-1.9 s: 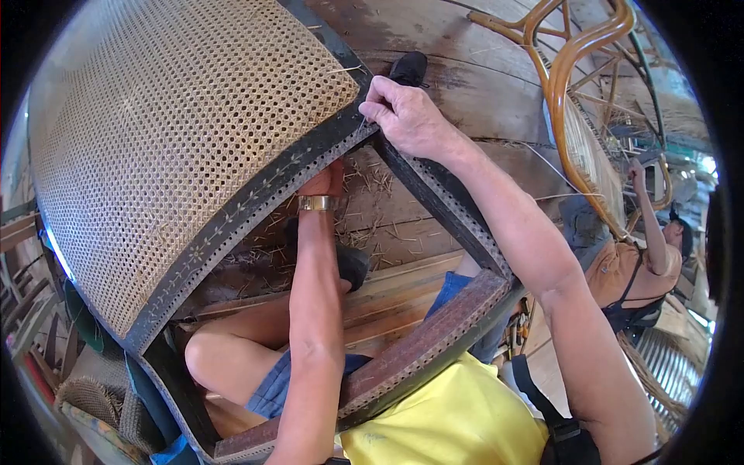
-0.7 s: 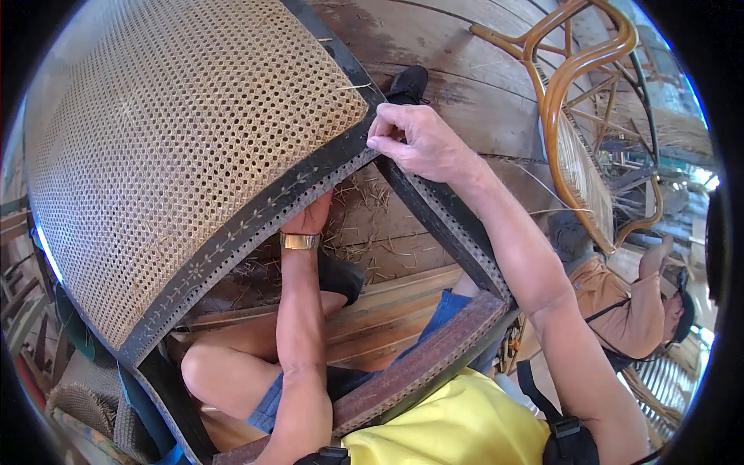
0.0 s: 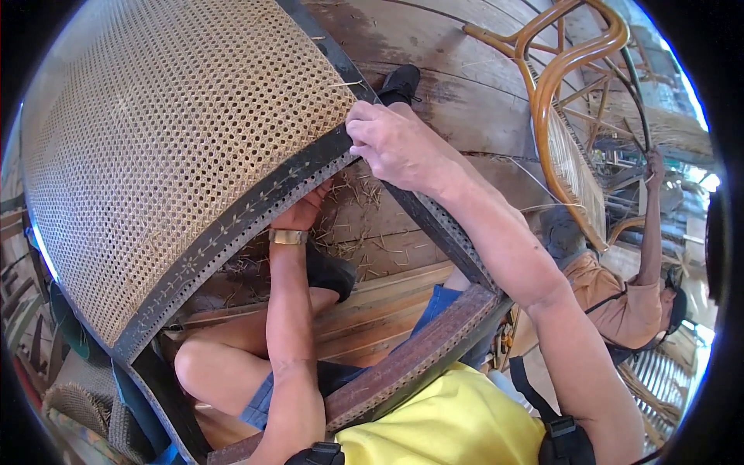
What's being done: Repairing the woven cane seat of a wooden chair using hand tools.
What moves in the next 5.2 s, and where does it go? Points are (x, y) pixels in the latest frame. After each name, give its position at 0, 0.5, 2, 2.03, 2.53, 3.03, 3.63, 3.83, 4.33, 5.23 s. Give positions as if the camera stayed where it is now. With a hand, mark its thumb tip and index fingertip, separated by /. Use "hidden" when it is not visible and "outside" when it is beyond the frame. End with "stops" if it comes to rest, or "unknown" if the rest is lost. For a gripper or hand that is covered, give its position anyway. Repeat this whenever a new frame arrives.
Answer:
left hand: (279, 168)/(303, 154) (338, 174)/(342, 165) (349, 168)/(346, 163) (350, 169)/(345, 162) (351, 167)/(347, 162) (350, 170)/(348, 167) (349, 175)/(349, 170) (340, 176)/(340, 165) (348, 178)/(344, 163) (288, 174)/(312, 157)
right hand: (357, 146)/(364, 142) (373, 135)/(381, 132) (364, 142)/(372, 138) (365, 141)/(373, 138) (359, 133)/(366, 127) (374, 129)/(378, 123) (386, 120)/(385, 119) (384, 140)/(376, 132) (382, 157)/(375, 140) (353, 152)/(359, 153)

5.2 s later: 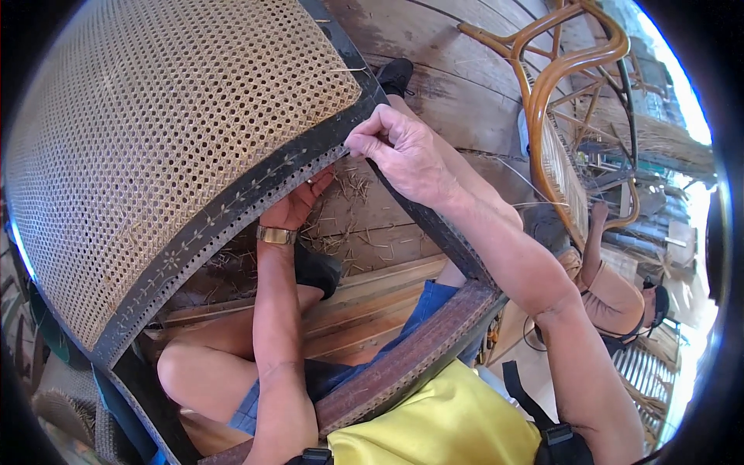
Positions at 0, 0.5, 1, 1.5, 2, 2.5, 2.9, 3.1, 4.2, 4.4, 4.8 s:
right hand: (352, 140)/(359, 142) (348, 140)/(356, 140) (333, 152)/(339, 147) (577, 145)/(568, 152) (489, 344)/(491, 343) (467, 346)/(472, 343) (479, 337)/(483, 335) (490, 328)/(492, 328) (498, 295)/(499, 293) (500, 291)/(500, 289) (502, 289)/(503, 287)

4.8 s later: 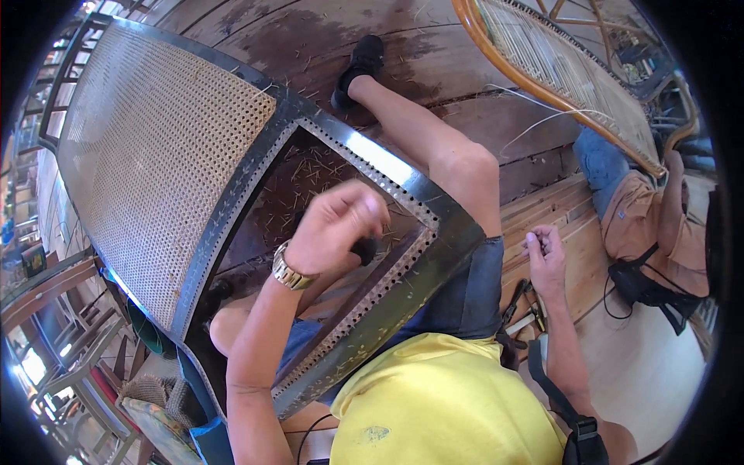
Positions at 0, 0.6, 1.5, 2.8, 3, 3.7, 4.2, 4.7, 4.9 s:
left hand: (373, 201)/(378, 212) (354, 152)/(351, 148) (357, 185)/(351, 161) (404, 186)/(415, 194) (374, 164)/(380, 162) (315, 143)/(313, 136) (311, 148)/(306, 141) (257, 204)/(260, 205) (225, 238)/(239, 232)
right hand: (530, 236)/(532, 234) (513, 208)/(516, 204) (520, 217)/(523, 214) (547, 253)/(549, 251) (547, 277)/(550, 273) (530, 290)/(534, 287) (528, 306)/(535, 296) (533, 299)/(535, 293) (511, 208)/(514, 207)

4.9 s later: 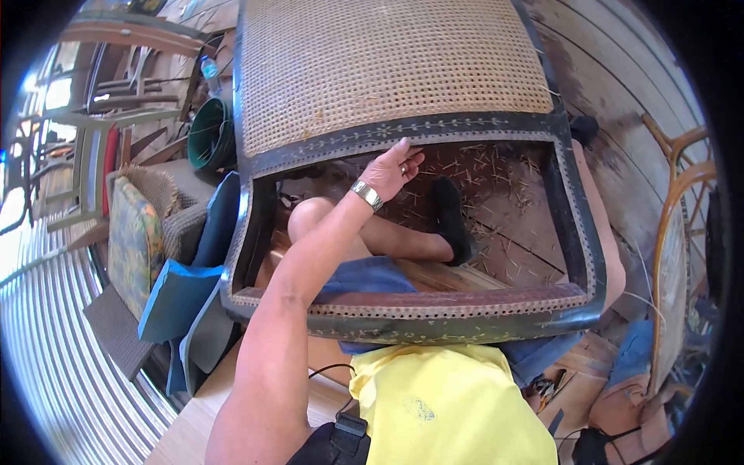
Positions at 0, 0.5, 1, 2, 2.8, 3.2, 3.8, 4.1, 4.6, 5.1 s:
black wooden chair with woven cane seat: (389, 70) (389, 70) (393, 55) (388, 38) (432, 51) (431, 55) (422, 52) (426, 42) (405, 41) (463, 45)
left hand: (401, 138)/(411, 145) (304, 201)/(321, 197) (234, 296)/(234, 283) (236, 271)/(249, 267) (271, 279)/(298, 271) (278, 294)/(305, 282) (387, 303)/(389, 289) (451, 289)/(445, 289) (442, 329)/(430, 297) (365, 312)/(331, 281)
right hand: (563, 320)/(564, 321) (538, 389)/(542, 391) (541, 326)/(527, 307) (549, 313)/(540, 283) (642, 278)/(633, 261) (644, 288)/(634, 272) (565, 295)/(595, 268) (478, 300)/(493, 289) (649, 199)/(663, 196) (619, 248)/(619, 237)

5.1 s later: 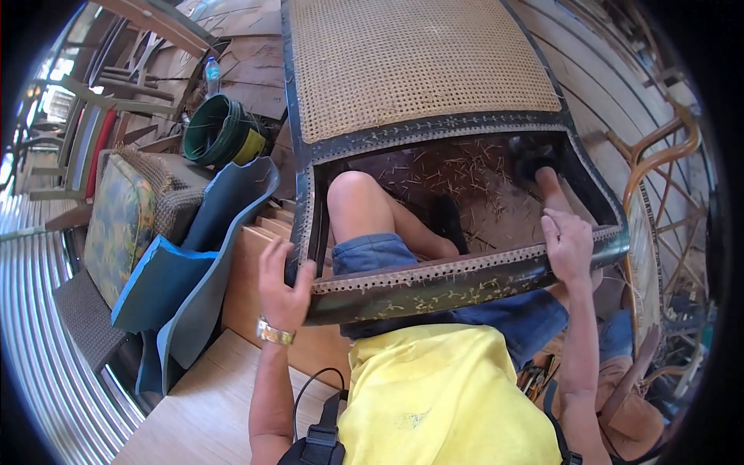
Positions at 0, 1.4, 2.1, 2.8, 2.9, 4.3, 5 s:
black wooden chair with woven cane seat: (421, 70) (429, 54) (411, 41) (406, 48) (404, 49) (409, 62) (409, 62)
left hand: (320, 270)/(294, 244) (250, 290)/(285, 266) (269, 274)/(300, 259) (315, 251)/(347, 246) (318, 253)/(349, 250) (256, 238)/(248, 230) (250, 275)/(230, 282)
right hand: (546, 221)/(547, 214) (603, 279)/(587, 258) (604, 263)/(595, 236) (594, 258)/(582, 236) (593, 257)/(581, 236) (553, 326)/(554, 322) (533, 274)/(535, 270)

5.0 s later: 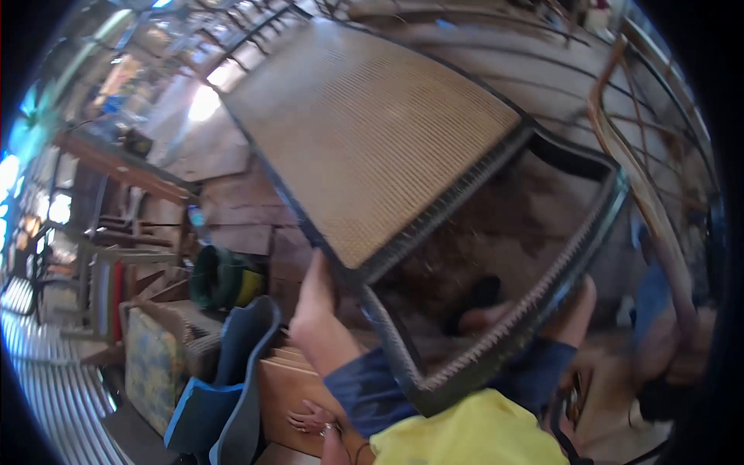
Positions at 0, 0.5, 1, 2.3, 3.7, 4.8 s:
left hand: (306, 401)/(288, 412) (286, 417)/(270, 422) (273, 368)/(294, 362) (466, 243)/(460, 204) (427, 148)/(405, 129) (442, 204)/(420, 174)
right hand: (570, 290)/(571, 286) (560, 351)/(562, 346) (547, 360)/(550, 353) (568, 241)/(576, 219) (563, 244)/(571, 233) (499, 113)/(503, 109)

